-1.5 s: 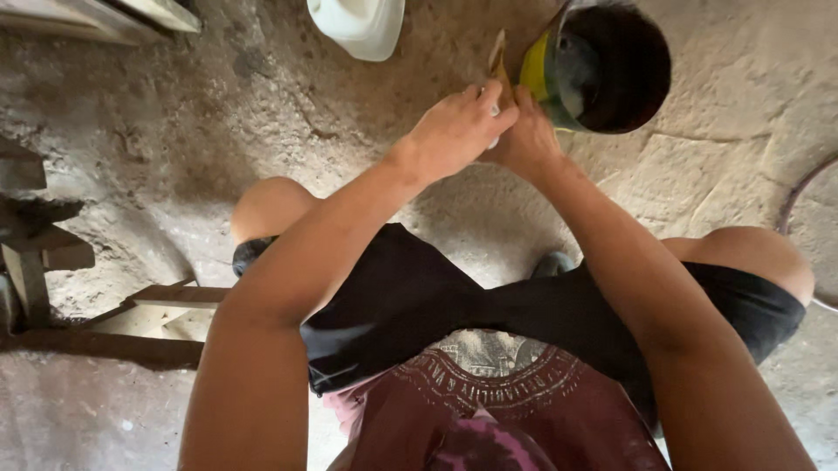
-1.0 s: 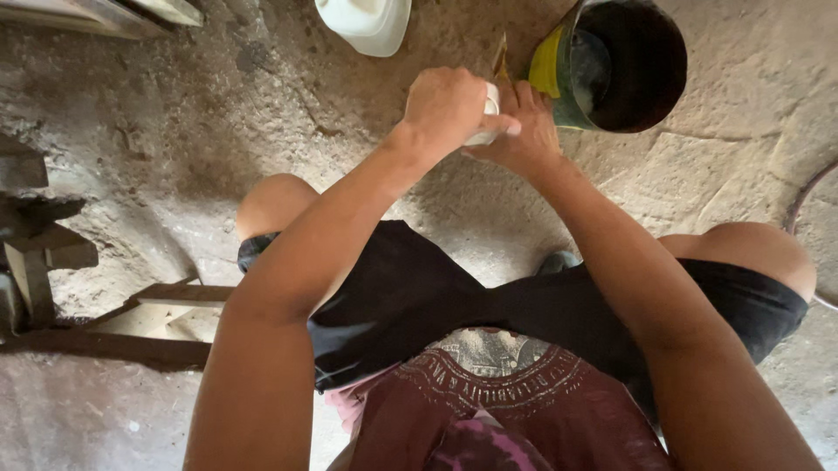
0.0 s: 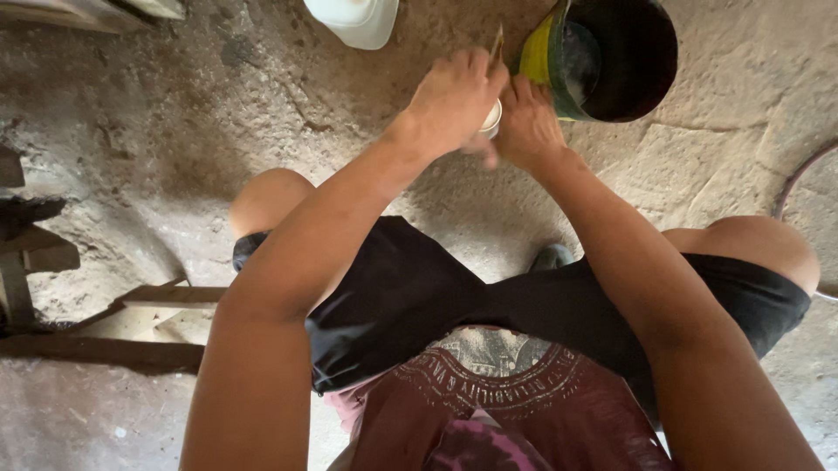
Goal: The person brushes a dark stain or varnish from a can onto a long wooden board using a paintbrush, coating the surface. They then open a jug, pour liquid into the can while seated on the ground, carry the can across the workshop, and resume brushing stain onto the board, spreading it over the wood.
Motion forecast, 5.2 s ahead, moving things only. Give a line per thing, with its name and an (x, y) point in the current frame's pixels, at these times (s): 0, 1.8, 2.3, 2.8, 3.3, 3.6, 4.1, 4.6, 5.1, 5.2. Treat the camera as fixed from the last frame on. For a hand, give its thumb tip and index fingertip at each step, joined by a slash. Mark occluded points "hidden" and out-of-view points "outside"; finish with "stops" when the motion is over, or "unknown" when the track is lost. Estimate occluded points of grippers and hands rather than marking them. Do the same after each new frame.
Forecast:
white plastic bottle with yellow label: (487, 127) (488, 108) stops
white bottle cap: (491, 115) hidden hidden hidden hidden hidden hidden hidden (526, 58) (518, 84)
large green and yellow can: (600, 60) (590, 59) (634, 72) (594, 111) (555, 103) (553, 90) (547, 83) (516, 83) (626, 80) (649, 70)
yellow-handled paintbrush: (498, 48) (591, 119) (631, 108) (629, 148) (598, 128) hidden hidden hidden hidden hidden
right hand: (453, 151)/(476, 56) (593, 125)/(597, 106) (667, 117)/(664, 122) (658, 162)/(644, 164) (624, 160)/(619, 157) (599, 180)/(584, 148) (580, 152)/(585, 154) (552, 153)/(553, 149) (697, 128)/(693, 135) (708, 104)/(708, 111)

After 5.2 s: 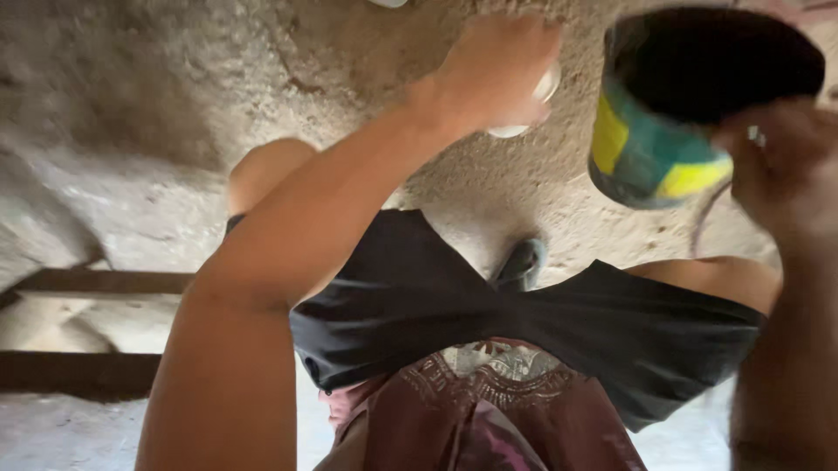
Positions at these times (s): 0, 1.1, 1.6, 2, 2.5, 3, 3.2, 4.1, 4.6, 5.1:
white plastic bottle with yellow label: (511, 126) (511, 126) (511, 126) (511, 126) (511, 126) (511, 126) (503, 106) (516, 102) (514, 109) (510, 102)
white bottle cap: (546, 85) (517, 92) hidden hidden hidden (507, 112) (507, 112) (526, 105) (522, 115) (517, 104)
large green and yellow can: (698, 102) (630, 77) (629, 78) (632, 80) (657, 70) stops
yellow-handled paintbrush: hidden (635, 87) (653, 91) (646, 108) (691, 81) (645, 51) (643, 57) (666, 19) stops
left hand: (537, 100)/(544, 48) (498, 130)/(531, 107) (525, 151)/(566, 92) (512, 132)/(533, 116) (496, 114)/(507, 96) (453, 144)/(484, 54) (458, 152)/(493, 62) (495, 140)/(517, 62) (486, 143)/(517, 68) (495, 132)/(515, 56)
right hand: (726, 142)/(725, 148) (642, 102)/(645, 92) (651, 99)/(656, 91) (647, 116)/(651, 102) (728, 100)/(720, 104) (614, 89)/(631, 64) (589, 106)/(625, 65) (510, 134)/(530, 84) (542, 119)/(524, 89) (516, 122)/(519, 74)

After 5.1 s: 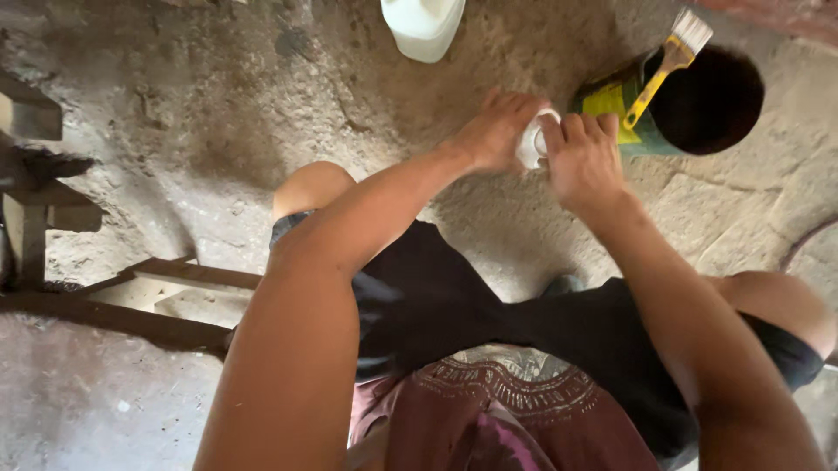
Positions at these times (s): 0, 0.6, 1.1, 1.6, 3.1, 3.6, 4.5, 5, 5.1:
white plastic bottle with yellow label: (534, 140) (438, 122) hidden hidden outside stops
white bottle cap: (542, 141) (420, 75) hidden hidden hidden hidden hidden hidden hidden
large green and yellow can: (673, 101) (673, 101) (673, 101) (673, 101) (625, 73) outside outside stops
yellow-handled paintbrush: (668, 65) (668, 65) (668, 65) (668, 65) outside outside outside hidden hidden
left hand: (529, 169)/(547, 101) (446, 146)/(432, 81) unknown
right hand: (542, 158)/(541, 115) (591, 135)/(608, 71) (595, 159)/(602, 108) (617, 151)/(626, 101) outside (817, 71)/(780, 56) (538, 43)/(536, 30) (544, 106)/(538, 70) (553, 112)/(548, 76)

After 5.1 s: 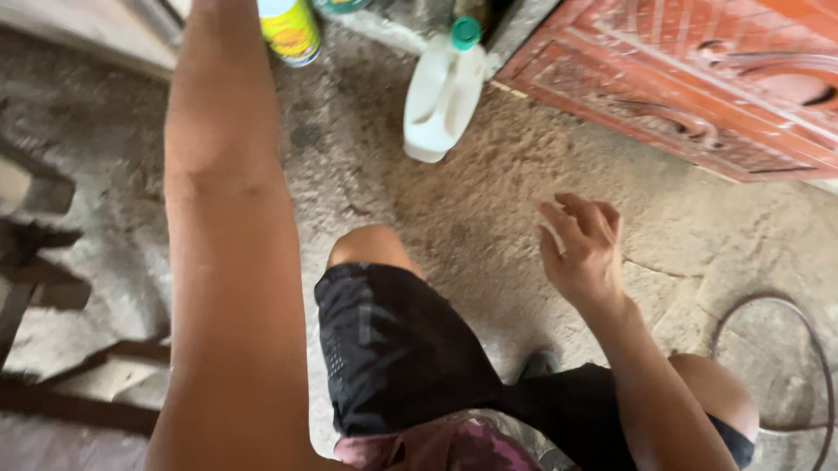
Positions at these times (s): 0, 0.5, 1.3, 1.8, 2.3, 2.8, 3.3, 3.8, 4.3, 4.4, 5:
left hand: outside (412, 58)/(416, 54) (602, 238)/(599, 227) outside outside unknown
right hand: (543, 229)/(541, 205) (594, 236)/(597, 227) (624, 239)/(633, 233) outside outside unknown

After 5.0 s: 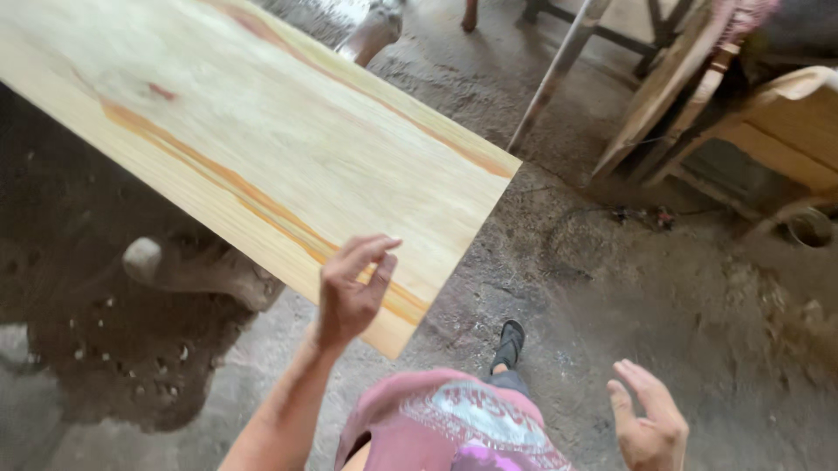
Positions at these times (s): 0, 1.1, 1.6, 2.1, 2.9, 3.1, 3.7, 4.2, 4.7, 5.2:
left hand: (391, 254)/(395, 239) (448, 142)/(430, 118) (486, 65)/(468, 40) (484, 7)/outside outside outside outside outside outside outside
right hand: (612, 382)/(621, 360) (548, 100)/(535, 77) (531, 23)/(518, 2) (523, 28)/(518, 7) outside outside outside outside outside outside

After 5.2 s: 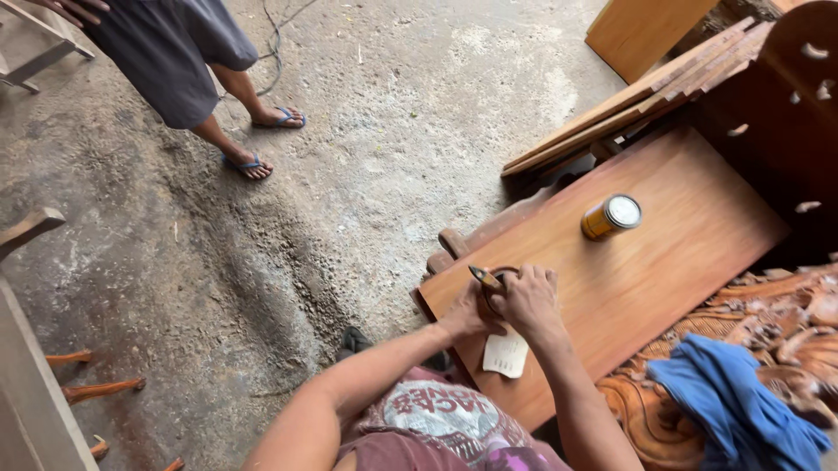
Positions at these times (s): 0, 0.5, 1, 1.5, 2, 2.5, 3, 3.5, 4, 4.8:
open can of dark stain: (498, 294) (503, 295) (510, 298) (507, 295) (511, 296) (396, 277) (251, 277) (174, 286) (127, 261) (43, 230)
stained brown paintbrush: (491, 280) (493, 285) (544, 290) (566, 304) (552, 296) (500, 261) (414, 237) (304, 204) (241, 157) (183, 77)
left hand: (509, 330)/(492, 270) (520, 323)/(499, 263) (520, 330)/(500, 260) (510, 333)/(506, 254) (515, 332)/(509, 271) (422, 309)/(378, 256) (297, 295)/(222, 265) (231, 293)/(153, 280) (184, 267)/(104, 261) (98, 233)/(34, 238)
right hand: (498, 295)/(508, 282) (508, 304)/(512, 292) (547, 296)/(548, 286) (570, 314)/(572, 304) (558, 300)/(565, 296) (502, 264)/(512, 258) (426, 242)/(432, 228) (324, 216)/(328, 204) (263, 175)/(264, 163) (207, 105)/(203, 92)

